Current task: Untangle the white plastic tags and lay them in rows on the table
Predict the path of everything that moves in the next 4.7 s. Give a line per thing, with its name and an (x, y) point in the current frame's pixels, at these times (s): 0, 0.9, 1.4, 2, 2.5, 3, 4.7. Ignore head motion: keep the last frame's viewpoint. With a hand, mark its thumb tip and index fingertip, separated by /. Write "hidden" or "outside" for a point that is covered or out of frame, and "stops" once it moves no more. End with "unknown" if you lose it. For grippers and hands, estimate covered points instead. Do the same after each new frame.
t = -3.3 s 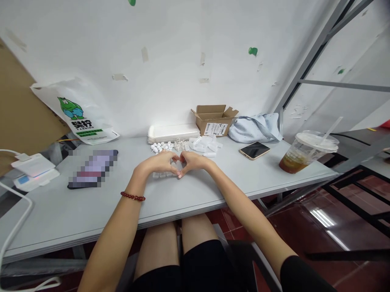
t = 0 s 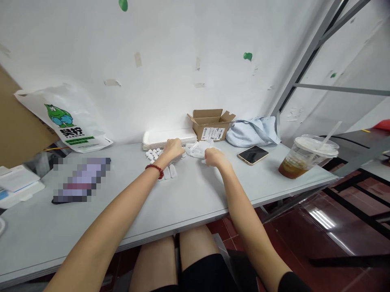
translucent white plastic tag: hidden (189, 155) (185, 157) (182, 151) (174, 152) (173, 150) hidden
left hand: (183, 151)/(184, 150) (173, 130)/(174, 132) (173, 132)/(174, 134) (168, 136)/(169, 138) (165, 137)/(164, 139) (170, 141)/(168, 143) unknown
right hand: (208, 163)/(204, 159) (191, 159)/(188, 157) (188, 162)/(186, 160) (182, 155)/(181, 151) (178, 160)/(174, 153) (178, 155)/(173, 147) (187, 147)/(185, 143)

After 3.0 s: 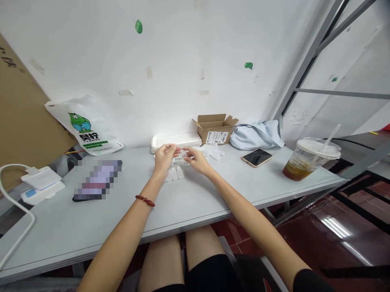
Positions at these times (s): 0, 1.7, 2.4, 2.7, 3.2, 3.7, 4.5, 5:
translucent white plastic tag: (181, 152) hidden (186, 158) (188, 157) (185, 164) (184, 169) (185, 172) (185, 172)
right hand: (185, 158)/(180, 150) (192, 149)/(191, 146) (188, 154)/(190, 155) (187, 153)/(188, 155) (190, 164)/(186, 163) (199, 160)/(194, 160) (193, 163)/(192, 164) (187, 147)/(190, 152)

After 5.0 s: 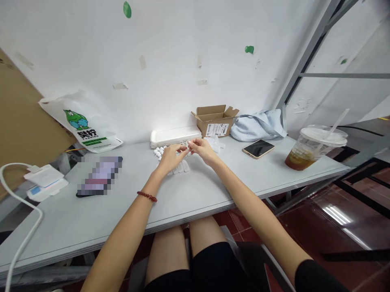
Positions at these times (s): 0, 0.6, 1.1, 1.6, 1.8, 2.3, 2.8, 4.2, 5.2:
translucent white plastic tag: hidden hidden (198, 146) (188, 147) (187, 146) (183, 147) (182, 148) (188, 155) (188, 162)
left hand: (188, 151)/(189, 152) (181, 145)/(182, 148) (181, 147)/(182, 150) (178, 145)/(180, 148) (178, 144)/(180, 147) (180, 147)/(181, 149) (182, 145)/(181, 147) (192, 159)/(193, 151) (192, 171)/(193, 163)
right hand: (187, 141)/(190, 146) (201, 143)/(198, 139) (203, 149)/(197, 142) (189, 149)/(186, 144) (187, 149)/(185, 145) (185, 152)/(180, 143) (187, 153)/(178, 144) (186, 150)/(190, 153) (192, 162)/(191, 158)

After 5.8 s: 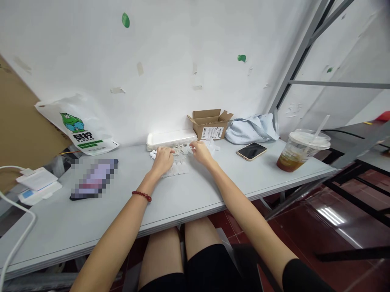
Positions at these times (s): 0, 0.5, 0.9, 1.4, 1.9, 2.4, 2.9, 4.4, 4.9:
translucent white plastic tag: hidden hidden hidden hidden (188, 151) (189, 148) (183, 147) stops
left hand: (171, 154)/(176, 155) (174, 156)/(181, 156) (173, 155)/(180, 153) (170, 153)/(176, 145) (168, 155)/(175, 147) (168, 150)/(172, 140) (168, 151)/(175, 140) (167, 152)/(175, 142) (167, 150)/(172, 139)
right hand: (195, 150)/(189, 146) (190, 154)/(184, 151) (188, 155)/(185, 151) (190, 153)/(185, 149) (190, 154)/(184, 154) (188, 146)/(187, 146) (186, 144)/(188, 145) stops

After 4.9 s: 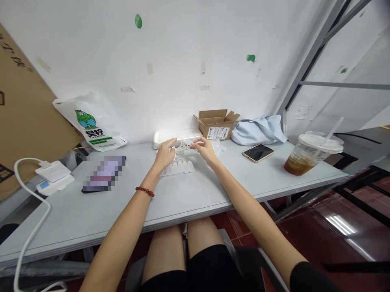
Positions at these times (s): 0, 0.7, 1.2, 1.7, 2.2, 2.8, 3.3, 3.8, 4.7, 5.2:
translucent white plastic tag: (188, 144) (188, 144) (188, 145) (187, 145) (186, 147) (182, 149) (183, 148) (187, 146) (191, 158) (193, 164)
left hand: (172, 149)/(178, 139) (179, 151)/(183, 142) (176, 149)/(180, 141) (175, 149)/(178, 139) (178, 149)/(182, 146) (178, 145)/(175, 143) (183, 144)/(180, 148) (185, 148)/(185, 143) (196, 166)/(196, 155) (197, 169)/(197, 163)
right hand: (192, 144)/(195, 144) (191, 143)/(194, 144) (192, 143)/(195, 144) (190, 144)/(194, 145) (189, 146)/(193, 145) (185, 148)/(186, 148) (183, 152)/(182, 148) (188, 146)/(187, 145) (197, 149)/(194, 154) (197, 156)/(195, 158)

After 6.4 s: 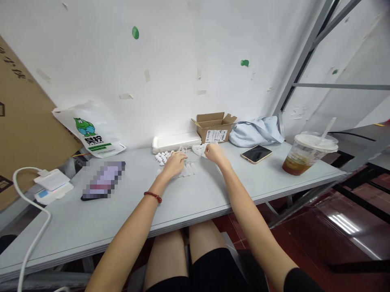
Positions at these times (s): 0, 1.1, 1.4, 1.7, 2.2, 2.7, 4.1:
translucent white plastic tag: (204, 150) (195, 148) (187, 151) (184, 152) (184, 151) (182, 151) (193, 160)
left hand: (181, 160)/(188, 159) (177, 155)/(183, 145) (183, 151)/(184, 147) (182, 149)/(181, 150) (183, 149)/(181, 149) (185, 149)/(183, 153) (198, 166)/(195, 155)
right hand: (209, 152)/(205, 154) (195, 149)/(195, 147) (188, 154)/(188, 150) (186, 155)/(185, 151) (186, 154)/(184, 150) (183, 156)/(182, 150) (195, 157)/(199, 161)

